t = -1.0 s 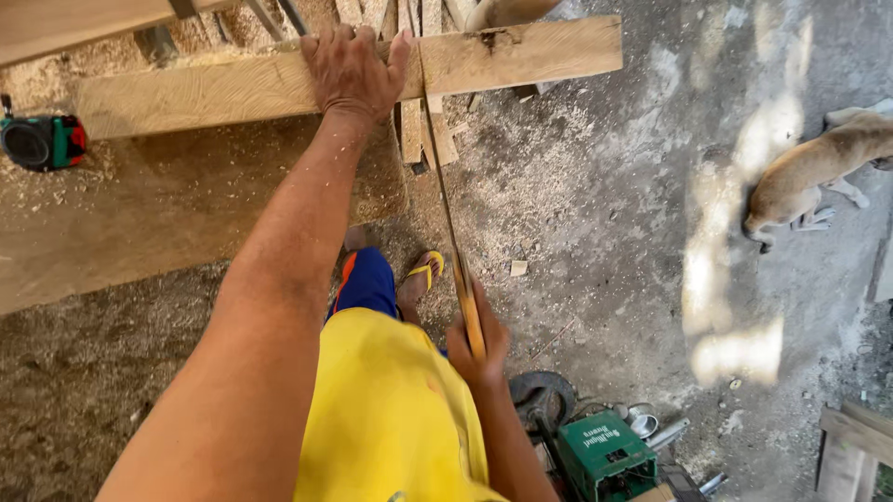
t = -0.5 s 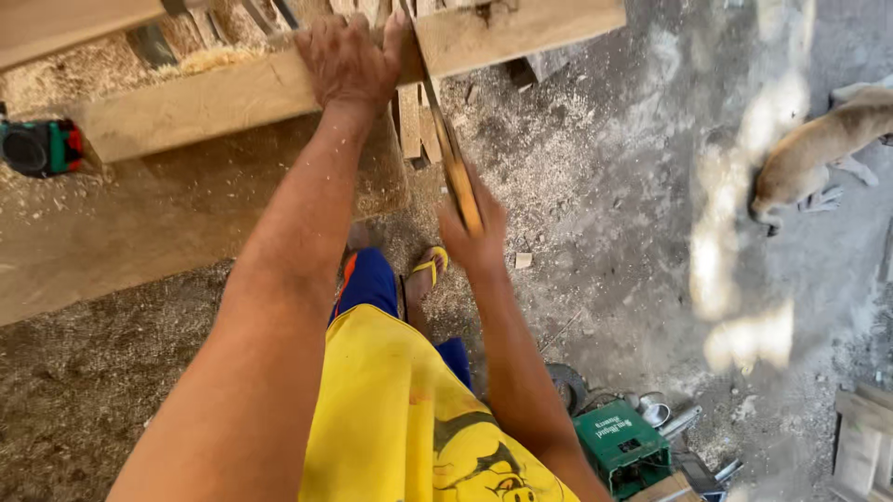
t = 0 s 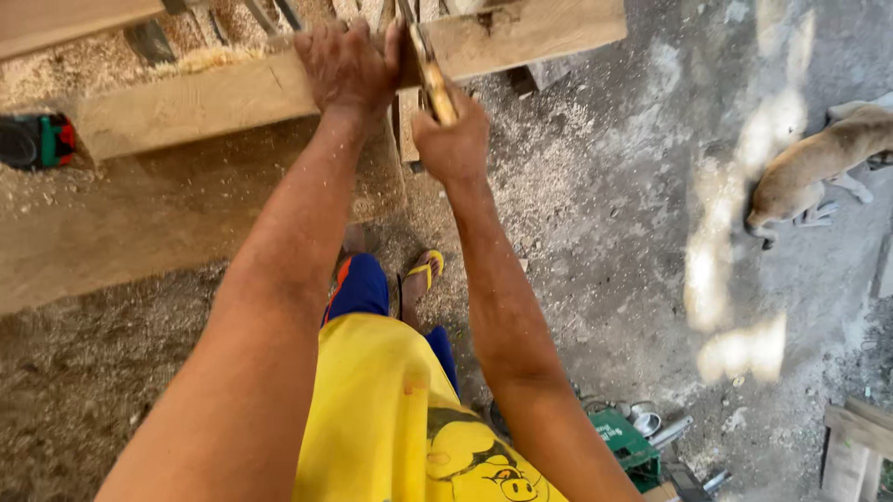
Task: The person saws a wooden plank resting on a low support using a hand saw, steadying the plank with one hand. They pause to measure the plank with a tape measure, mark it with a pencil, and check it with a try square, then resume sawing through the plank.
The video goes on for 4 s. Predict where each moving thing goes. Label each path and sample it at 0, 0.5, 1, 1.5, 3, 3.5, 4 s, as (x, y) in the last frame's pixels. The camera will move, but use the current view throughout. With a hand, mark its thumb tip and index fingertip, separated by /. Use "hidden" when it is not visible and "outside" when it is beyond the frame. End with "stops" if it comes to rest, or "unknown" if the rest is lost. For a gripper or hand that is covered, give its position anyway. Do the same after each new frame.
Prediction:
hand saw with wooden handle: (426, 63) (430, 101) (461, 223) (470, 266) (421, 65) (453, 182) (470, 263)
right hand: (434, 139)/(444, 98) (439, 162)/(448, 120) (476, 280)/(486, 238) (482, 328)/(495, 282) (433, 146)/(440, 104) (465, 254)/(475, 207) (484, 331)/(495, 285)

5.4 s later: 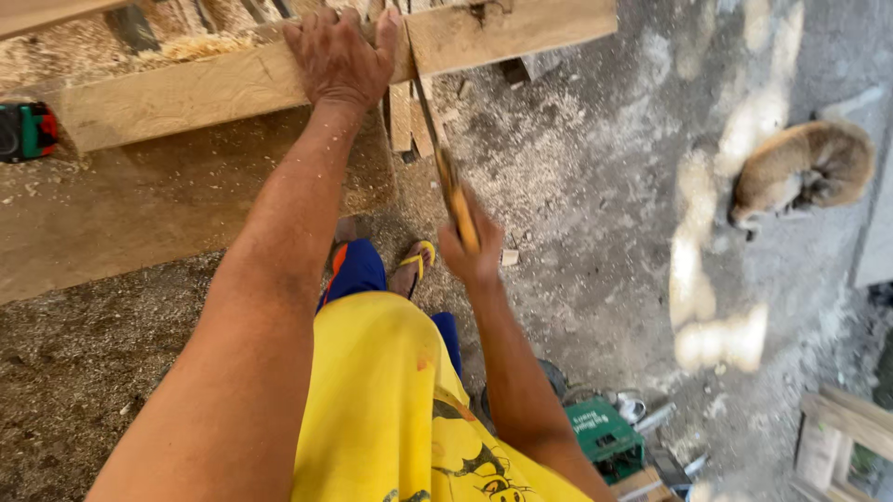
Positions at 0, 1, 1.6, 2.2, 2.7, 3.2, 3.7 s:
hand saw with wooden handle: (440, 151) (452, 208) (445, 187) (450, 204) (429, 111) (457, 103) (326, 7)
left hand: (392, 10)/(360, 29) (394, 7)/(362, 33) (395, 6)/(363, 32) (397, 4)/(364, 24) outside/(363, 22) (400, 35)/outside (312, 116)/(309, 39)
right hand: (450, 221)/(459, 182) (465, 270)/(475, 229) (457, 254)/(471, 214) (464, 275)/(474, 237) (441, 173)/(446, 150) (461, 191)/(479, 153) (364, 141)/(358, 90)

